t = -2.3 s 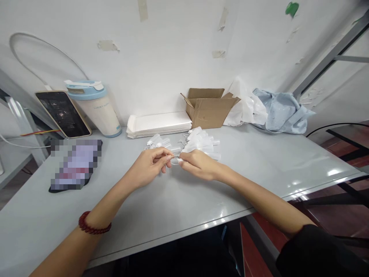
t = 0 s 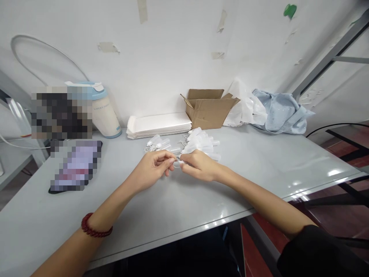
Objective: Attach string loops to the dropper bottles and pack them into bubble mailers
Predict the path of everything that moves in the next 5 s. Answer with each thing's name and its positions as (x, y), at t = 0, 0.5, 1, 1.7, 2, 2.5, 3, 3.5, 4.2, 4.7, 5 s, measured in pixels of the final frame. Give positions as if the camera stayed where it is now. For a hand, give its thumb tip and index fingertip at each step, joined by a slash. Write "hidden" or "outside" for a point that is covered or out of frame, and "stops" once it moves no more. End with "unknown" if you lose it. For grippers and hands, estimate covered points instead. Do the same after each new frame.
clear dropper bottle with white cap and loop: (182, 162) (182, 166) (182, 166) (182, 168) (181, 165) (163, 157) (163, 157) (163, 157) hidden hidden hidden
left hand: (176, 159)/(177, 165) (176, 165)/(179, 171) (177, 168)/(180, 170) (179, 167)/(178, 173) (177, 165)/(177, 169) (149, 140)/(148, 144) (148, 145)/(143, 139) (155, 145)/(151, 138) (173, 157)/(172, 162) stops
right hand: (180, 165)/(190, 169) (179, 170)/(186, 174) (177, 170)/(185, 173) (179, 173)/(189, 175) (178, 168)/(187, 172) (186, 153)/(186, 150) (185, 158)/(184, 150) (183, 157)/(182, 153) (180, 152)/(179, 151) (177, 157)/(178, 155) (177, 157)/(178, 156)

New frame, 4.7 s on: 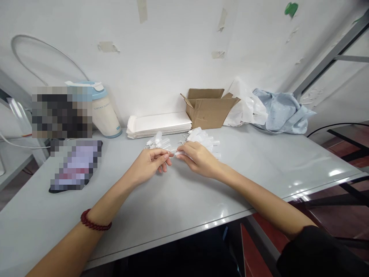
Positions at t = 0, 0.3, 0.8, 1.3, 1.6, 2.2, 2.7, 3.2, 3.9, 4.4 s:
left hand: (174, 155)/(172, 164) (174, 156)/(173, 164) (174, 156)/(174, 165) (174, 155)/(175, 160) (174, 155)/(175, 161) (174, 158)/(174, 168) (176, 161)/(174, 171) (175, 158)/(173, 160) (175, 158)/(173, 162) (171, 155)/(169, 159)
right hand: (177, 156)/(178, 155) (177, 157)/(177, 155) (178, 157)/(177, 157) (179, 155)/(178, 154) (179, 155)/(178, 156) (178, 158)/(180, 160) (177, 161)/(178, 163) (177, 159)/(178, 157) stops

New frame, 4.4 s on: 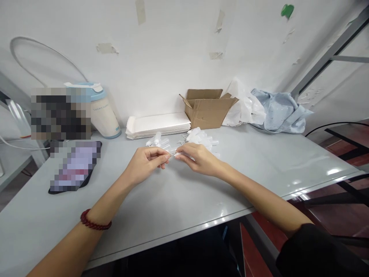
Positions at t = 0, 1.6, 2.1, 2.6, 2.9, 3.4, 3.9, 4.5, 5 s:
clear dropper bottle with white cap and loop: (178, 154) (163, 160) stops
clear dropper bottle with white cap and loop: hidden (186, 159) (186, 159) (186, 159) (184, 157) (183, 158) (184, 152) (186, 151) (187, 152)
left hand: (170, 156)/(169, 159) (156, 149)/(156, 146) (156, 148)/(157, 145) (157, 149)/(158, 146) (157, 149)/(158, 146) (171, 158)/(172, 155) (175, 159)/(177, 162) (171, 155)/(172, 158) (173, 157)/(174, 159)

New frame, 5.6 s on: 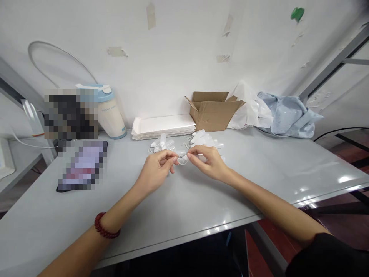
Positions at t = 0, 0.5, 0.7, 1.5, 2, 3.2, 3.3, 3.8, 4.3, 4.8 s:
clear dropper bottle with white cap and loop: (193, 155) (193, 156) (194, 155) (192, 160) (188, 165) (184, 157) (177, 159) stops
clear dropper bottle with white cap and loop: hidden hidden hidden hidden hidden hidden hidden hidden (193, 152) (187, 156)
left hand: (178, 158)/(178, 161) (180, 159)/(180, 162) (181, 158)/(181, 163) (184, 163)/(183, 169) (184, 166)/(184, 172) (178, 159)/(176, 164) (170, 152)/(169, 157) (160, 151)/(160, 149) (168, 154)/(168, 152) (183, 162)/(181, 171)
right hand: (189, 155)/(188, 159) (189, 155)/(188, 159) (190, 155)/(189, 160) (189, 159)/(190, 165) (188, 162)/(188, 169) (186, 157)/(185, 157) (188, 153)/(187, 147) (196, 155)/(192, 148) (192, 153)/(188, 150) (188, 159)/(182, 156)

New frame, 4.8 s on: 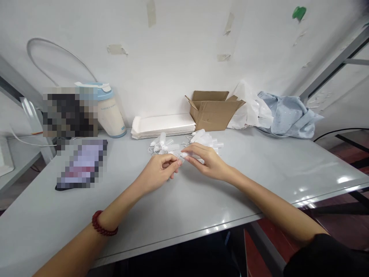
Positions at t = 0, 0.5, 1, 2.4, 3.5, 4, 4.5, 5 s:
clear dropper bottle with white cap and loop: (187, 155) (193, 154) (188, 157) (188, 157) (186, 159) (185, 161) (185, 160) (174, 157)
left hand: (182, 161)/(181, 170) (179, 157)/(178, 164) (180, 156)/(179, 165) (180, 155)/(183, 161) (182, 159)/(179, 165) (182, 162)/(180, 168) (183, 159)/(180, 165) (168, 150)/(166, 154)
right hand: (187, 158)/(181, 155) (190, 153)/(186, 153) (188, 158)/(184, 157) (188, 158)/(183, 157) (186, 162)/(183, 160) (185, 163)/(182, 162) (185, 162)/(182, 160) (193, 156)/(194, 149)

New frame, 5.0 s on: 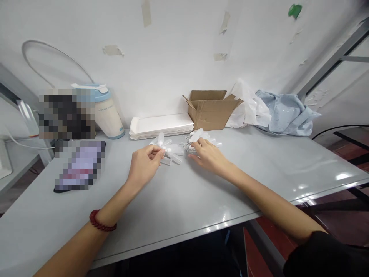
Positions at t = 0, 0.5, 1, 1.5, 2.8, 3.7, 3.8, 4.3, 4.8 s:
clear dropper bottle with white cap and loop: hidden (204, 166) (195, 164) (190, 170) (193, 171) stops
left hand: (166, 151)/(165, 154) (164, 153)/(158, 154) (169, 156)/(165, 158) (184, 159)/(183, 171) (182, 163)/(181, 165) (181, 159)/(178, 166) (179, 157)/(178, 163) (182, 160)/(180, 169) (181, 160)/(179, 169)
right hand: (192, 155)/(193, 148) (194, 159)/(202, 157) (195, 165)/(200, 167) (186, 165)/(193, 171) (188, 166)/(197, 170) stops

